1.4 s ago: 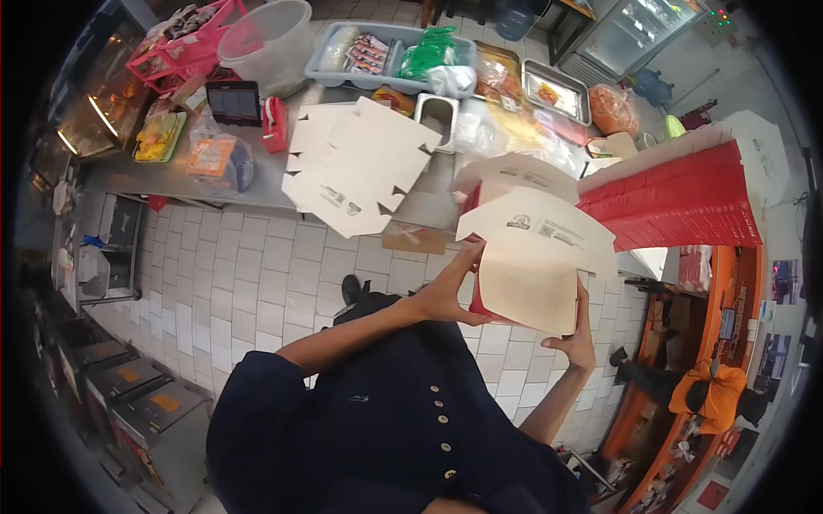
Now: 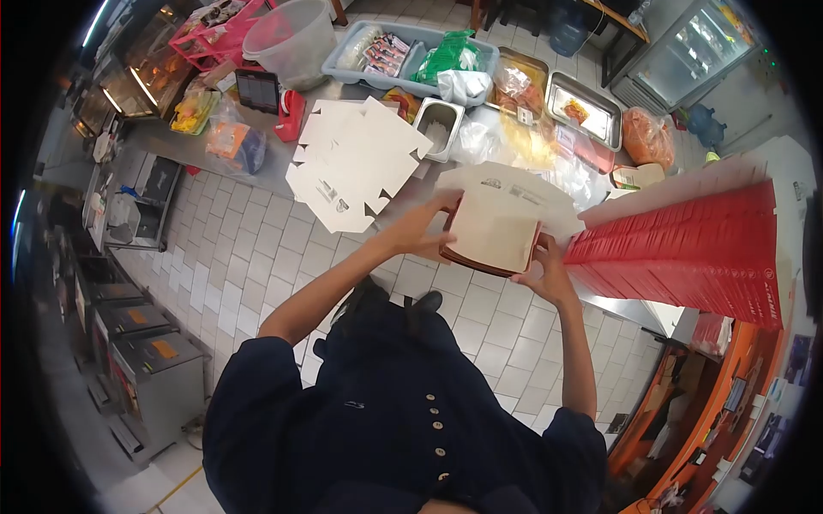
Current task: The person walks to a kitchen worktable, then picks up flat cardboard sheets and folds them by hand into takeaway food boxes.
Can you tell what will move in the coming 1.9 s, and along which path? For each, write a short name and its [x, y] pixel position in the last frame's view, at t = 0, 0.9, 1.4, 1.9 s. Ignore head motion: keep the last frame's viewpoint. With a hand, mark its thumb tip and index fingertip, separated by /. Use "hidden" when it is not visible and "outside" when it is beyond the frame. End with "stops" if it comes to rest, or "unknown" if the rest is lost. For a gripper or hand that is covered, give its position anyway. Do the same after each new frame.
left hand: [456, 240]/[461, 219] [375, 166]/[357, 153] [282, 309]/[285, 305] [233, 373]/[241, 376]
right hand: [517, 273]/[523, 254] [357, 305]/[355, 297] [303, 279]/[307, 278] [302, 302]/[310, 305]

